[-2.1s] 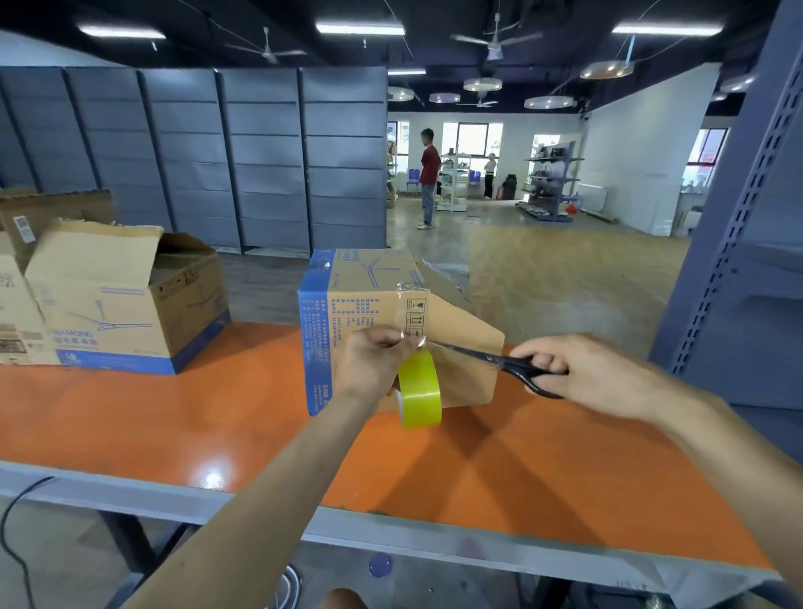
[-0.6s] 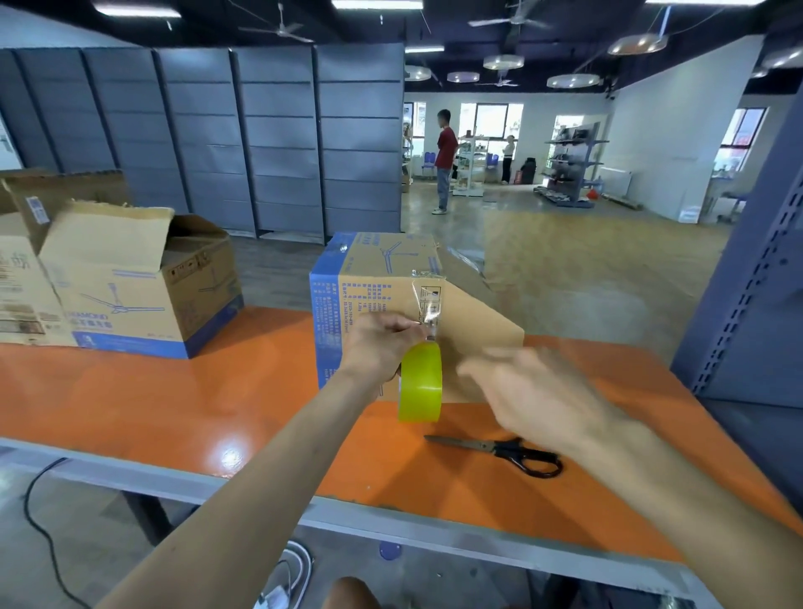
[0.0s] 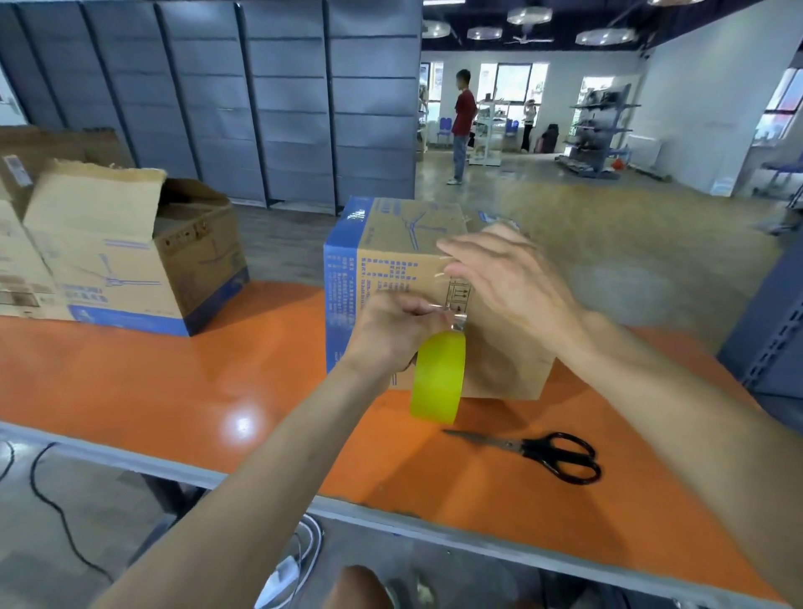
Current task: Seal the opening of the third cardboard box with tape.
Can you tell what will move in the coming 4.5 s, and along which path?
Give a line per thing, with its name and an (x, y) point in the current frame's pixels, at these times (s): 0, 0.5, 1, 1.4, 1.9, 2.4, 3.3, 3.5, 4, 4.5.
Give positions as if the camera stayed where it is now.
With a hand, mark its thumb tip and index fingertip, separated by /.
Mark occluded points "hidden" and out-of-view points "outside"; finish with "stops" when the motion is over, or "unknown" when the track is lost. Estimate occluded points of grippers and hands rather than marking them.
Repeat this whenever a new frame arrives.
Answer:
yellow tape roll: (438, 377) (402, 400) (405, 372) (421, 363) (411, 367) (404, 300) (399, 331) (401, 333) (402, 341) (407, 337)
left hand: (453, 316)/(448, 325) (422, 343)/(418, 352) (414, 312)/(411, 320) (417, 292)/(418, 299) (430, 250)/(426, 260) (425, 206)/(419, 214) (425, 216)/(419, 222) (425, 222)/(415, 231) (416, 214)/(416, 217) (421, 228)/(436, 227)
right hand: (451, 265)/(449, 245) (431, 306)/(447, 244) (437, 302)/(445, 222) (444, 323)/(437, 297) (408, 341)/(448, 286) (383, 280)/(419, 250) (397, 287)/(430, 259) (397, 293)/(430, 265) (400, 310)/(429, 275) (407, 310)/(434, 274)

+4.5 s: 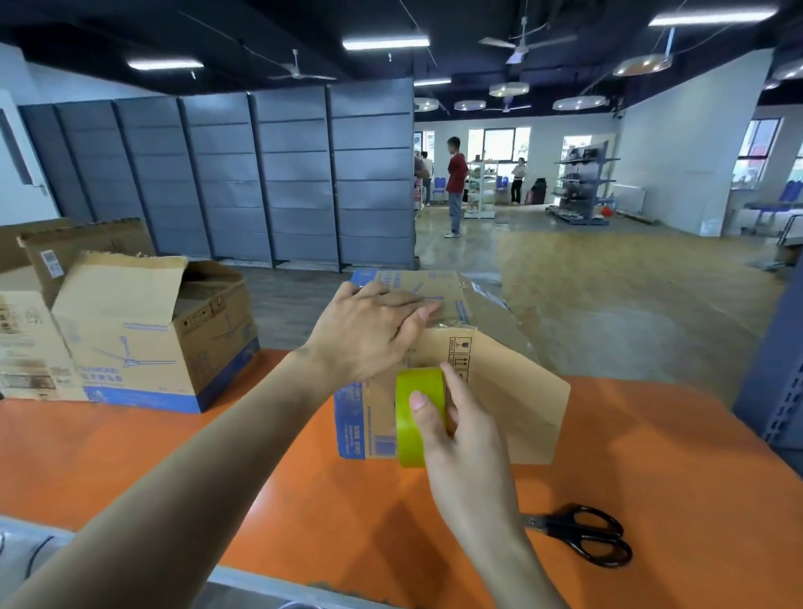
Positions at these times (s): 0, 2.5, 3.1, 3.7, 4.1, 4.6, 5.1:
yellow tape roll: (420, 416) (442, 440) (437, 437) (433, 439) (432, 437) (431, 437) (423, 441)
black-handled scissors: (555, 525) (565, 539) (553, 429) (522, 398) (545, 485) (511, 506) (511, 506)
left hand: (428, 308)/(441, 302) (431, 388)/(439, 391) (443, 377)/(436, 387) (439, 381)/(436, 388) stops
right hand: (419, 390)/(443, 350) (573, 511)/(546, 487) (576, 447)/(554, 429) (530, 418)/(512, 398) (579, 490)/(557, 474) (444, 342)/(433, 315) (418, 340)/(412, 310)

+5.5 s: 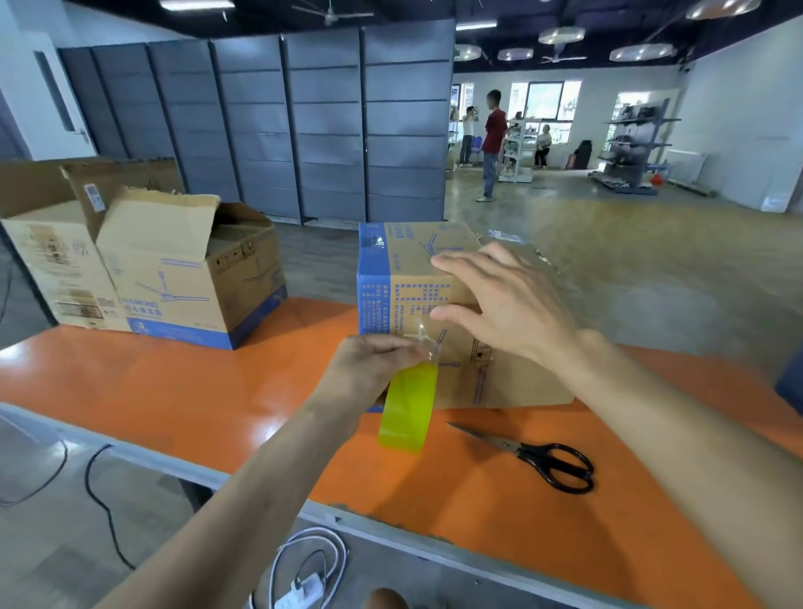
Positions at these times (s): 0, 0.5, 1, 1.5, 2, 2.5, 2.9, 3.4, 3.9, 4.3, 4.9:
yellow tape roll: (408, 404) (416, 381) (433, 365) (433, 351) (420, 352) (420, 354) (424, 351) (424, 380) stops
black-handled scissors: (527, 452) (527, 452) (527, 452) (527, 452) (527, 452) (527, 452) (527, 452) (527, 452) (527, 452) (527, 452) (541, 467)
left hand: (432, 350)/(433, 356) (419, 320)/(433, 319) (423, 286)/(435, 289) (437, 231)/(441, 238) (429, 241)/(411, 269) (395, 233)/(401, 229) (434, 259)/(444, 266) (431, 263)/(439, 257) (401, 310)/(390, 248) (418, 313)/(402, 335) (431, 316)/(419, 348)
right hand: (434, 306)/(437, 254) (464, 300)/(466, 251) (418, 367)/(460, 295) (436, 301)/(459, 276) (422, 305)/(439, 280) (421, 312)/(436, 288) (415, 329)/(438, 294) (418, 343)/(441, 316) (402, 344)/(426, 325) (488, 406)/(465, 391) (567, 476)/(555, 469)

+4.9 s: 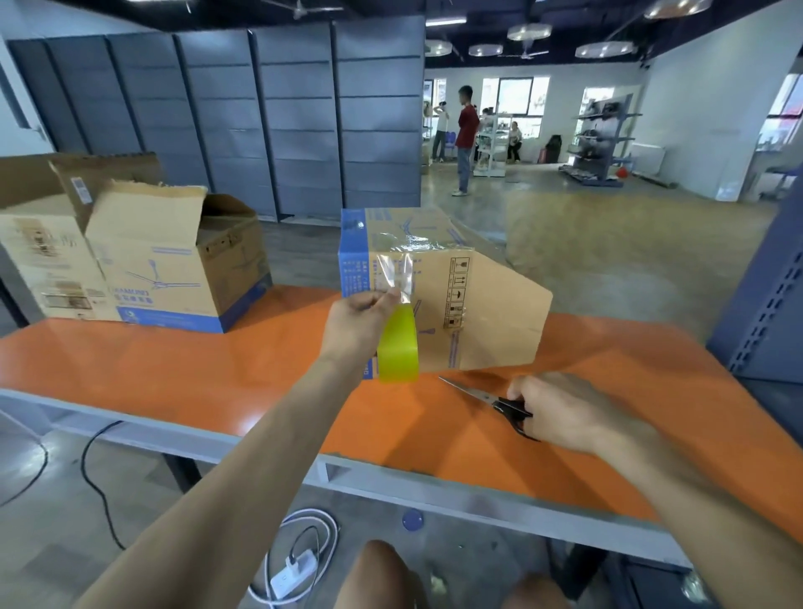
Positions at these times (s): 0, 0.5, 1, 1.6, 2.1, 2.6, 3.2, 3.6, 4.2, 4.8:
yellow tape roll: (398, 343) (396, 342) (393, 346) (395, 343) (394, 343) (383, 349) (367, 364) (366, 339) (385, 342) (369, 315)
black-handled scissors: (502, 406) (487, 305) (469, 298) (484, 405) (478, 402) stops
left hand: (406, 286)/(398, 316) (402, 291)/(404, 303) (407, 295)/(405, 305) (408, 291)/(405, 301) (406, 290)/(403, 304) (401, 306)/(400, 309) (370, 311)/(383, 317) (357, 287)/(376, 288) (379, 284)/(389, 282) (365, 218)/(373, 217)
right hand: (526, 417)/(516, 413) (517, 321)/(498, 309) (496, 310)/(481, 309) (521, 405)/(510, 419) (387, 242)/(379, 230) (389, 270)/(388, 236) (377, 289)/(388, 242) (396, 295)/(396, 265) (379, 321)/(395, 282) (376, 270)/(386, 251)

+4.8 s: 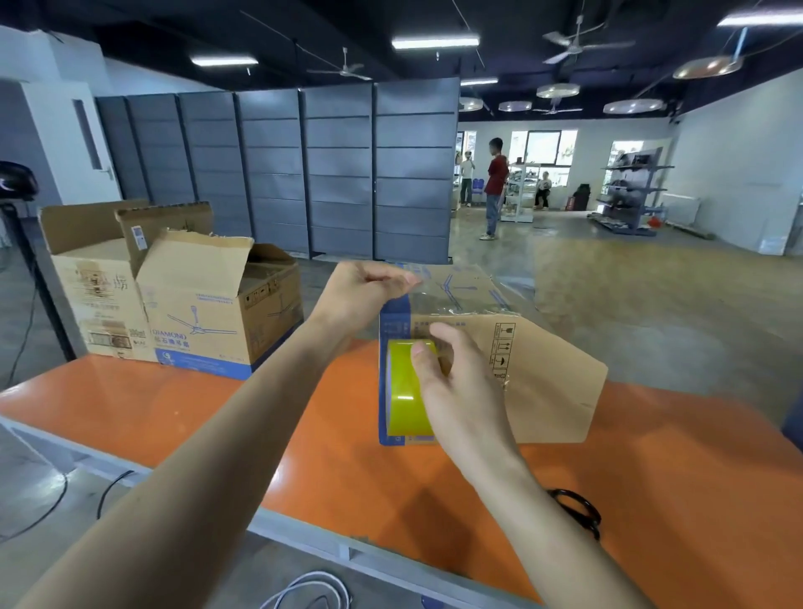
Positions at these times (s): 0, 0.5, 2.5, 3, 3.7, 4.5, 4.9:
yellow tape roll: (412, 387) (403, 380) (407, 403) (406, 405) (407, 404) (396, 409) (391, 408)
black-handled scissors: (550, 502) (550, 502) (550, 502) (532, 506) (508, 384) (490, 360) (487, 372)
left hand: (411, 281)/(420, 282) (409, 285)/(415, 289) (404, 340)/(370, 327) (392, 344)/(397, 363) (407, 354)/(407, 362) stops

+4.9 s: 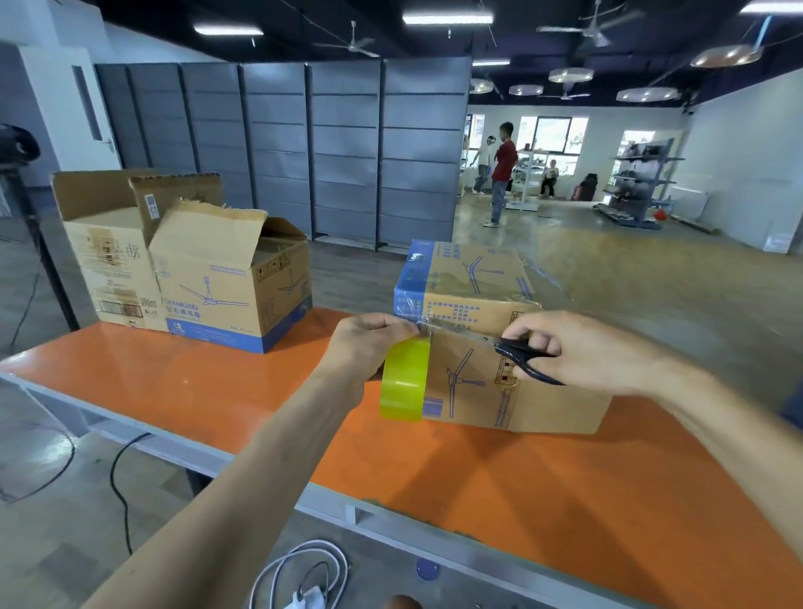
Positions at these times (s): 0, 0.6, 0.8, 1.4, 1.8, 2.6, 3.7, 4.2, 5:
yellow tape roll: (404, 379) (394, 378) (394, 388) (347, 323) (362, 305) (367, 296) (361, 308) (304, 336) (261, 341)
black-handled scissors: (502, 345) (516, 361) (514, 443) (500, 466) stops
brown cardboard box with blue stripe: (487, 339) (487, 339) (487, 339) (487, 339) (487, 339) (487, 339) (475, 335) (435, 313) (368, 341)
left hand: (419, 328)/(417, 334) (417, 330)/(416, 333) (412, 335)/(411, 337) (362, 301)/(349, 291) (381, 300)/(371, 279) (402, 268)/(376, 269) (398, 264)/(369, 271) (317, 287)/(301, 297) (303, 309)/(269, 307)
right hand: (517, 366)/(502, 358) (529, 388)/(517, 372) (536, 458)/(530, 435) (438, 295)/(431, 291) (398, 285)/(420, 284) (469, 328)/(486, 277) (511, 350)/(504, 286) (511, 313)/(526, 252) (401, 283)/(407, 250)

